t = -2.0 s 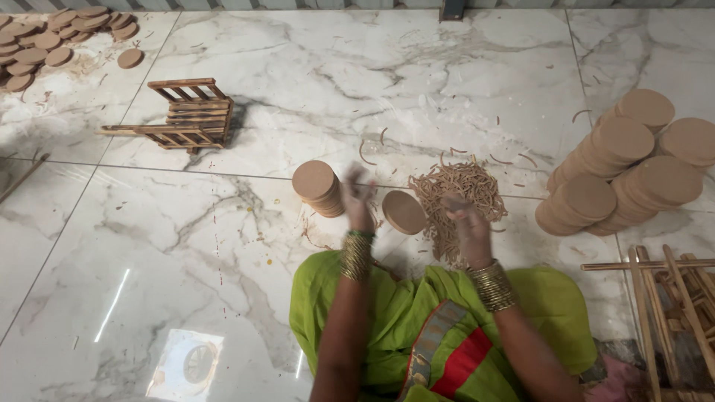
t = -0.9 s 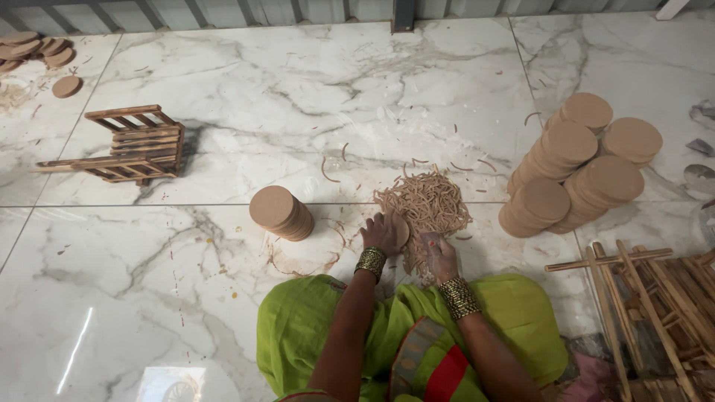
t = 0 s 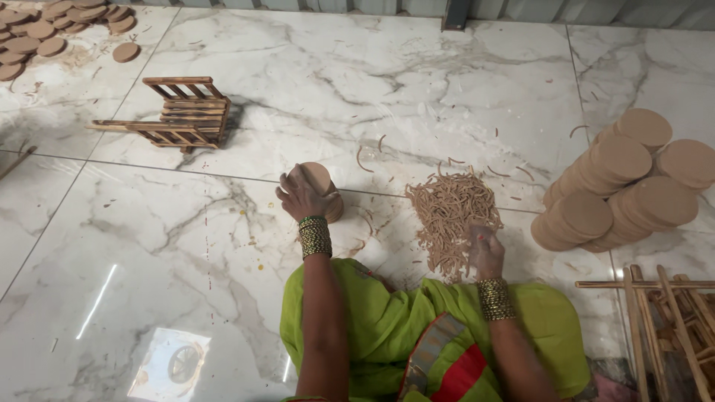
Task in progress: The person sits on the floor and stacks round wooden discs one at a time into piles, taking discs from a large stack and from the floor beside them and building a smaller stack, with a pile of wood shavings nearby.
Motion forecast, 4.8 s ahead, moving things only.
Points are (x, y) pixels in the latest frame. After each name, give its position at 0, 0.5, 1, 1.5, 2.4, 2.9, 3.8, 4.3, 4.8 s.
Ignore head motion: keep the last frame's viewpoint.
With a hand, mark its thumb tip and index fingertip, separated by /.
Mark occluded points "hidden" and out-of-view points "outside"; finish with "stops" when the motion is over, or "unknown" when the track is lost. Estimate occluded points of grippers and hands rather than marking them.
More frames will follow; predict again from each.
round brown disc: (585, 213) (585, 215) (531, 221) (424, 237) (429, 241) (424, 236) (313, 180) stops
round brown disc: hidden hidden (584, 217) (584, 217) (584, 217) (584, 217) (584, 217) (582, 213) (570, 218)
small flat metal scraper: (478, 238) (579, 204) (536, 210) hidden hidden hidden (487, 238) (529, 227) (574, 214)
left hand: (337, 192)/(294, 161) (351, 195)/(308, 162) (449, 234)/(439, 219) (410, 219)/(416, 229) (426, 225)/(443, 221) (410, 215)/(433, 209) (339, 183)/(301, 161) (331, 185)/(304, 164) (408, 208)/(374, 174)
right hand: (479, 229)/(473, 220) (556, 199)/(591, 187) (506, 219)/(528, 209) (424, 251)/(429, 224) (419, 228)/(421, 206) (421, 226)/(420, 203) (479, 231)/(478, 218) (548, 195)/(601, 175) (537, 221)/(570, 193)

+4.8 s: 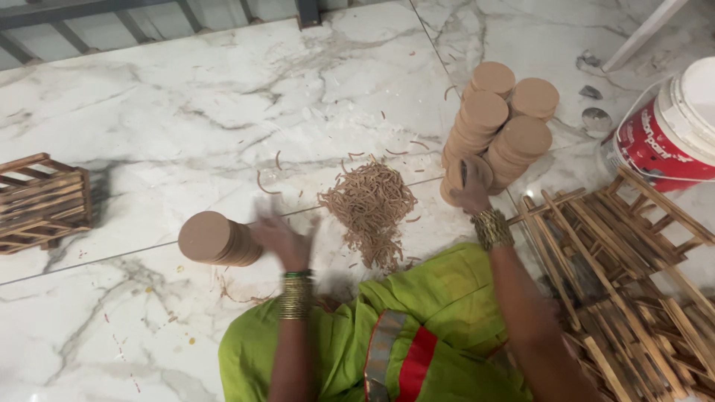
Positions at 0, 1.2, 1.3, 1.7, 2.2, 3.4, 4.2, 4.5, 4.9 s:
round brown disc: (461, 176) (356, 252) (349, 254) (354, 250) (363, 256) (226, 236) (205, 228) (199, 234) (199, 234)
round brown disc: hidden (470, 176) (470, 176) (470, 176) (470, 176) (470, 176) (464, 178) (428, 193) (337, 248)
left hand: (321, 218)/(273, 199) (332, 226)/(343, 226) (332, 227)/(341, 225) (317, 227)/(312, 215) (339, 221)/(351, 227) (190, 260)/(192, 219) (237, 217)/(198, 196) (285, 220)/(263, 209) (315, 227)/(333, 231)
right hand: (438, 188)/(455, 154) (334, 233)/(327, 217) (339, 251)/(339, 226) (352, 234)/(339, 214) (345, 237)/(334, 221) (439, 169)/(459, 135) (430, 183)/(457, 142) (423, 180)/(421, 178) (341, 242)/(336, 220)

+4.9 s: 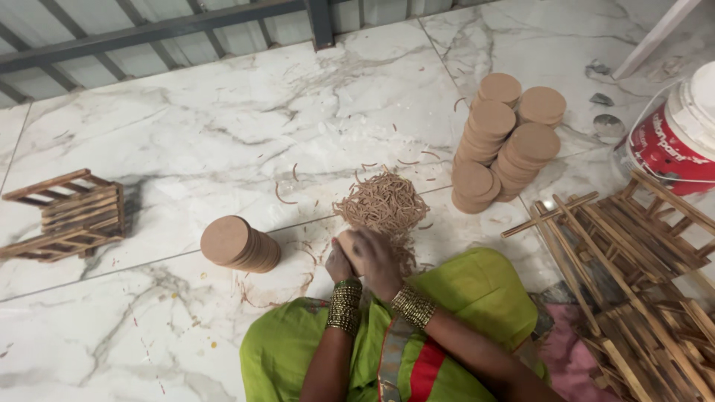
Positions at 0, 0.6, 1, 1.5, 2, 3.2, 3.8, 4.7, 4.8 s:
round brown disc: (352, 250) (342, 246) (353, 245) (354, 256) (350, 258) (223, 235) (216, 237) stops
round brown disc: (474, 180) (474, 180) (474, 180) (474, 180) (474, 180) (474, 180) (470, 180) (348, 244) (364, 253)
left hand: (330, 233)/(348, 237) (320, 235)/(336, 234) (323, 234)/(328, 226) (326, 233)/(336, 232) (332, 230)/(343, 226) (251, 224)/(208, 208) (312, 222)/(292, 206) (329, 222)/(342, 229) (335, 222)/(348, 234)
right hand: (356, 244)/(351, 223) (344, 251)/(342, 225) (357, 234)/(348, 218) (336, 237)/(330, 225) (338, 242)/(332, 228) (451, 181)/(462, 172) (452, 182)/(460, 155) (348, 241)/(341, 222) (340, 233)/(332, 220)

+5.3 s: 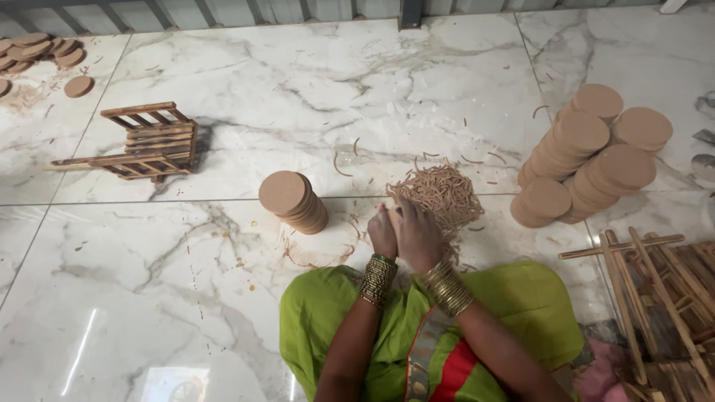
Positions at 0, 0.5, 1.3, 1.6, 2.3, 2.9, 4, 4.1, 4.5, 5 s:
round brown disc: (399, 228) (399, 227) (418, 232) (305, 190) (285, 188) stops
round brown disc: (547, 198) (547, 198) (547, 198) (547, 198) (551, 191) (546, 199) (410, 226) (407, 232) (409, 240) (335, 245)
small flat metal scraper: hidden hidden (456, 205) (512, 207) (519, 200) (525, 193) hidden hidden hidden hidden
left hand: (387, 202)/(388, 210) (381, 204)/(391, 217) (385, 217)/(415, 202) (343, 179)/(299, 161) (327, 186)/(298, 161) (408, 219)/(394, 198) (387, 213)/(401, 208) (386, 216)/(397, 212) (389, 217)/(407, 215) (316, 222)/(321, 226)
right hand: (399, 218)/(399, 198) (409, 220)/(404, 198) (453, 206)/(459, 189) (506, 205)/(516, 189) (536, 179)/(580, 165) (501, 192)/(523, 170) (405, 211)/(404, 187) (402, 215)/(399, 193) (403, 222)/(399, 202) (420, 233)/(413, 223)

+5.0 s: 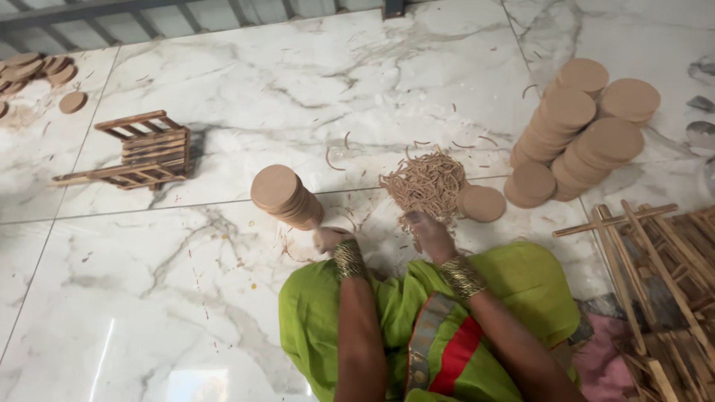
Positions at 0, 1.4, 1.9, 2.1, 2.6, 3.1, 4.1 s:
round brown disc: (484, 203) (447, 195) (391, 217) (386, 218) (408, 234) (417, 232) (326, 243)
left hand: (309, 218)/(316, 221) (404, 208)/(414, 212) (375, 204)/(389, 209) (374, 203)/(394, 211) (388, 202)/(403, 206) (396, 207)/(419, 202) (323, 217)/(305, 239)
right hand: (412, 221)/(404, 211) (441, 200)/(439, 175) (402, 233)/(399, 207) (398, 236)/(386, 213) (394, 206)/(386, 194) (401, 208)/(399, 192) (505, 177)/(486, 186)

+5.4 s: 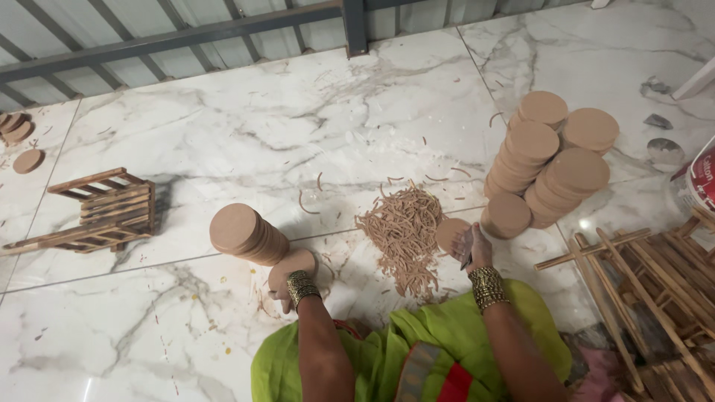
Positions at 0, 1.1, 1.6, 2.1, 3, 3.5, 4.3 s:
round brown disc: (293, 270) (276, 257) (273, 263) (278, 263) (276, 271) stops
round brown disc: (455, 236) (455, 236) (455, 236) (450, 234) (375, 265) (388, 274) (383, 274)
small flat metal scraper: (467, 249) (464, 248) (479, 237) hidden hidden hidden hidden
left hand: (306, 247)/(258, 266) (278, 245)/(240, 253) (283, 246)/(244, 258) (303, 250)/(250, 261) (353, 245)/(374, 250) (377, 240)/(383, 235) (385, 246)/(378, 247)
right hand: (476, 212)/(454, 222) (471, 215)/(455, 220) (490, 210)/(477, 211) (441, 255)/(456, 212) (377, 272)/(374, 249) (354, 250)/(343, 238) (354, 250)/(340, 240)

